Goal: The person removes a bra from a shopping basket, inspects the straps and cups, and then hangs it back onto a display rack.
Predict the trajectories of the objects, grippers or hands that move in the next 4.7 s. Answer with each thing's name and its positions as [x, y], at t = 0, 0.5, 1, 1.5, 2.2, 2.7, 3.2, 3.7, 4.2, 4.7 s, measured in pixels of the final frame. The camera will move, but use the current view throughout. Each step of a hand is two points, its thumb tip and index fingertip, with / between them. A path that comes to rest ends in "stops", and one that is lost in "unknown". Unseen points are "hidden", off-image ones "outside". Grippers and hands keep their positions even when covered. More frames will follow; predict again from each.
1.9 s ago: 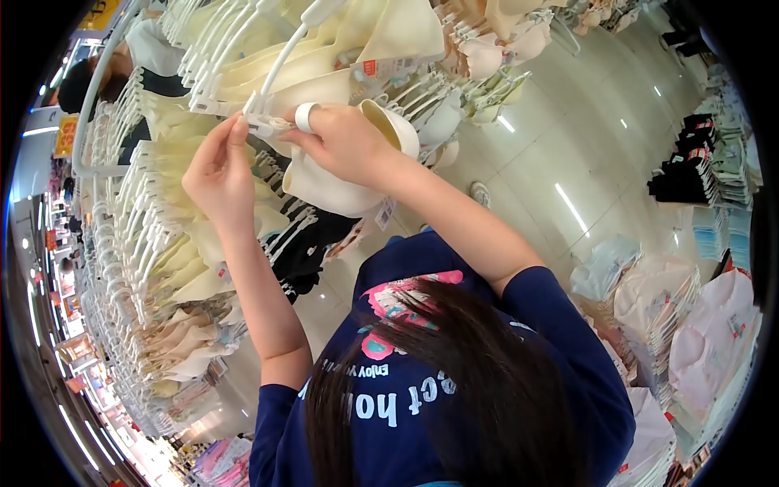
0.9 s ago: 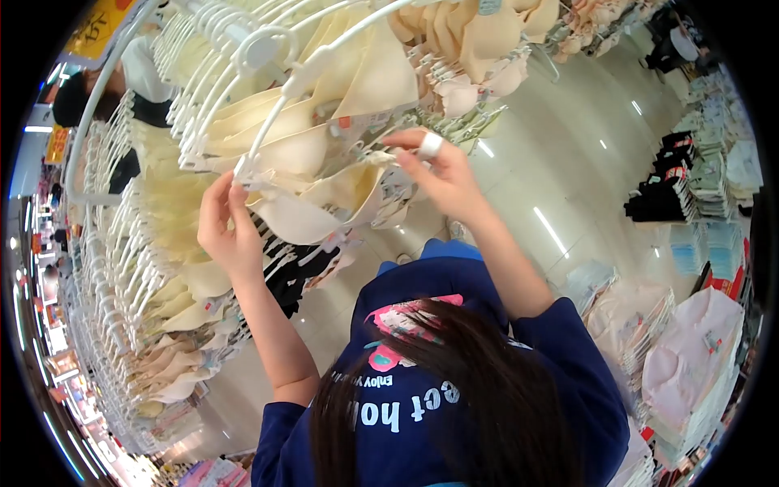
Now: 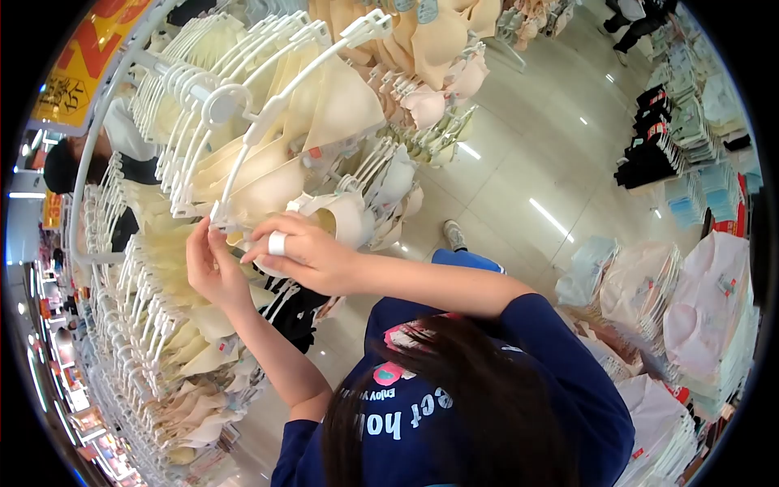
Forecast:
cream bra: [310, 219] [307, 233] [306, 221] [296, 229] [310, 220] [340, 210] [356, 147] [431, 97] [368, 108] [373, 105]
white plastic clip hanger: [265, 119] [264, 114] [250, 122] [260, 123] [269, 112] [274, 109] [271, 119] [279, 88] stops
left hand: [211, 229]/[209, 218] [232, 229]/[228, 219] [236, 225]/[230, 215] [231, 223]/[223, 215] [230, 220]/[224, 210] [237, 212]/[233, 202] [231, 215]/[229, 205] [287, 199]/[250, 197] [431, 95]/[416, 79] [424, 71]/[426, 63]
right hand: [267, 263]/[252, 263] [346, 316]/[335, 305] [375, 204]/[377, 198] [346, 216]/[355, 207] [425, 220]/[415, 206] [428, 140]/[397, 130] [457, 20]/[414, 17] [436, 33]/[411, 26] [413, 14]/[405, 11] [408, 1]/outside

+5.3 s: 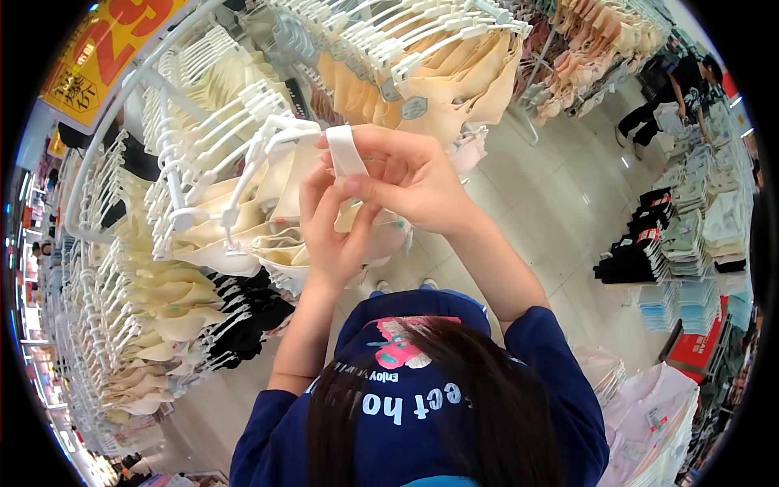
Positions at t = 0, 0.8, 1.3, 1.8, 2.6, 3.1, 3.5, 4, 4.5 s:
cream bra: [298, 250] [348, 244] [351, 237] [354, 236] [299, 243] [334, 238] [350, 229] [321, 235] [299, 239]
white plastic clip hanger: [231, 209] [231, 209] [231, 209] [231, 209] [231, 209] [231, 209] [244, 194] [226, 211] [226, 215]
left hand: [372, 201]/[357, 173] [358, 182]/[356, 166] [373, 168]/[377, 148] [374, 157]/[384, 143] [381, 212]/[378, 195] [237, 302]/[102, 235] [291, 145]/[285, 109] [310, 140]/[305, 128] [307, 150]/[303, 136]
right hand: [350, 184]/[331, 137] [362, 207]/[356, 187] [371, 200]/[368, 186] [392, 200]/[388, 188] [385, 184]/[386, 178] [386, 174]/[389, 167] [416, 157]/[421, 150] [357, 155]/[361, 144] [326, 166]/[327, 159]

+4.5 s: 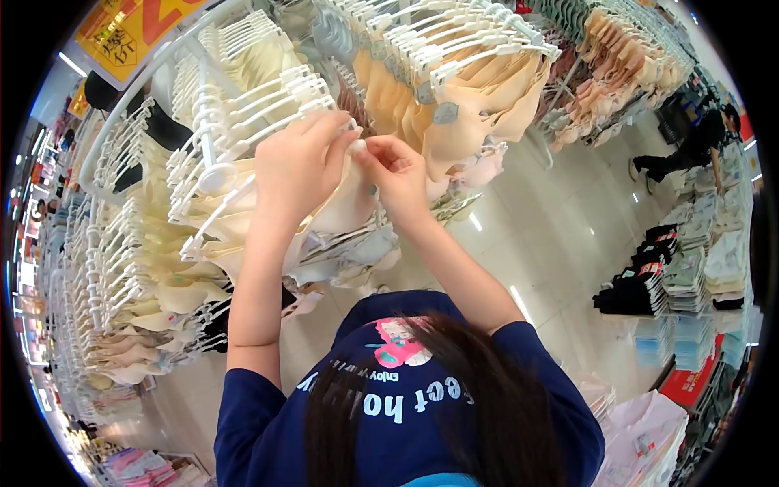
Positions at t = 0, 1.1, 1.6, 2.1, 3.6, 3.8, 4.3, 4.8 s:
cream bra: [323, 219] [320, 223] [316, 227] [310, 218] [313, 234] [313, 231] [314, 231] [295, 227]
left hand: [347, 132]/[346, 119] [342, 139]/[343, 139] [343, 150]/[342, 144] [275, 216]/[285, 198] [307, 209]/[314, 202] [309, 205]/[317, 187] [321, 225]/[333, 202] [299, 253]/[302, 225]
right hand: [360, 153]/[360, 147] [354, 160]/[371, 149] [355, 167]/[363, 143] [350, 172]/[346, 153] [353, 201]/[349, 176] [346, 195]/[349, 163] [358, 203]/[364, 177] [384, 218]/[406, 182]

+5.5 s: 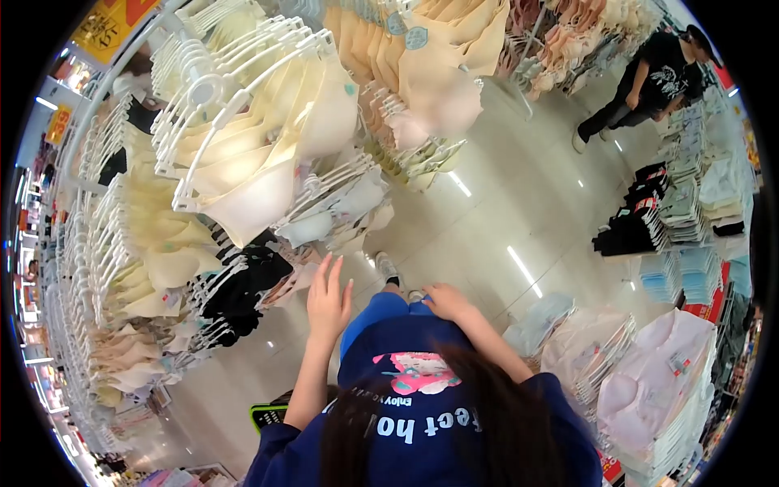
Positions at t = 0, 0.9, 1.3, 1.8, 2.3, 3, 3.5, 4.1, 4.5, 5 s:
cream bra: [290, 164] [280, 155] [301, 160] [313, 155] [310, 166] [316, 172] [347, 169] [320, 149] [321, 172] [305, 172]
white plastic clip hanger: [231, 110] [231, 110] [228, 118] [237, 110] [237, 107] [230, 109] [245, 82] stops
left hand: [349, 282]/[339, 259] [266, 212]/[262, 185] [318, 61]/[316, 34] [334, 57]/[329, 49] [342, 45]/[334, 37] [334, 53]/[329, 35] [307, 26]/outside [357, 127]/[340, 102] [384, 163]/[381, 156] [361, 145]/[360, 141]
right hand: [424, 303]/[423, 290] [344, 77]/[355, 59] [332, 96]/[336, 86] [339, 102]/[344, 97] [372, 124]/[370, 105] [404, 87]/[384, 67] [380, 54]/[372, 31] [356, 36]/[347, 22] [354, 35]/[338, 19] [319, 66]/[299, 18]

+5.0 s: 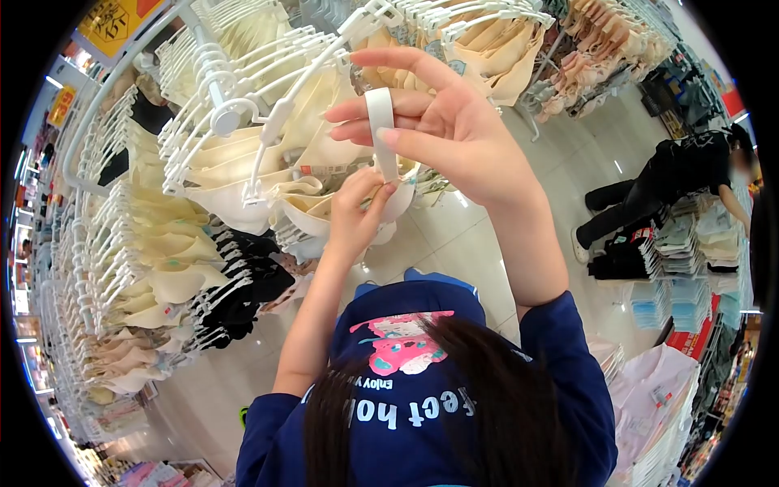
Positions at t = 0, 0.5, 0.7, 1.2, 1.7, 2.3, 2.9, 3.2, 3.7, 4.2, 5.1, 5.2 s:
cream bra: [331, 209] [342, 219] [344, 220] [350, 223] [336, 225] [351, 230] [357, 225] [355, 221] [347, 212] [351, 210] [369, 183] [357, 184]
white plastic clip hanger: [276, 122] [276, 122] [276, 122] [276, 122] [276, 122] [276, 122] [276, 122] [276, 122] [276, 122] [276, 122] [270, 122] [262, 132]
left hand: [392, 188]/[391, 183] [392, 199]/[389, 184] [407, 210]/[409, 191] [417, 207]/[415, 202] [397, 211]/[393, 198] [389, 204]/[393, 190] [395, 197]/[396, 184] [397, 194]/[393, 184] [387, 188]/[369, 161] [400, 175]/[392, 150] [378, 33]/[364, 30] [378, 50]/[362, 45]
right hand: [387, 133]/[360, 58] [402, 95]/[385, 43] [407, 93]/[395, 56] [387, 94]/[375, 59] [393, 176]/[380, 165] [391, 219]/[385, 210] [399, 199]/[384, 197] [399, 190]/[385, 191] [391, 197]/[384, 187] [400, 183]/[393, 176] [400, 120]/[386, 113] [382, 120]/[370, 115]

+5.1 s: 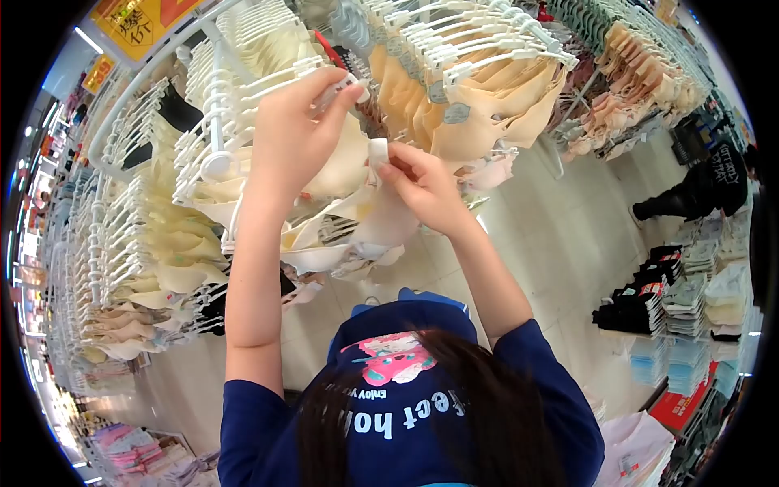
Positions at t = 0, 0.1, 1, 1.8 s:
cream bra: [344, 229] [336, 227] [302, 222] [297, 230]
white plastic clip hanger: [259, 164] [253, 171] [237, 181] [238, 178]
left hand: [356, 87]/[345, 82] [358, 103]/[346, 95] [341, 146]/[334, 144] [340, 151]/[339, 135]
right hand: [382, 171]/[371, 161] [366, 168]/[357, 161] [339, 179]/[348, 188] [341, 184]/[340, 161]

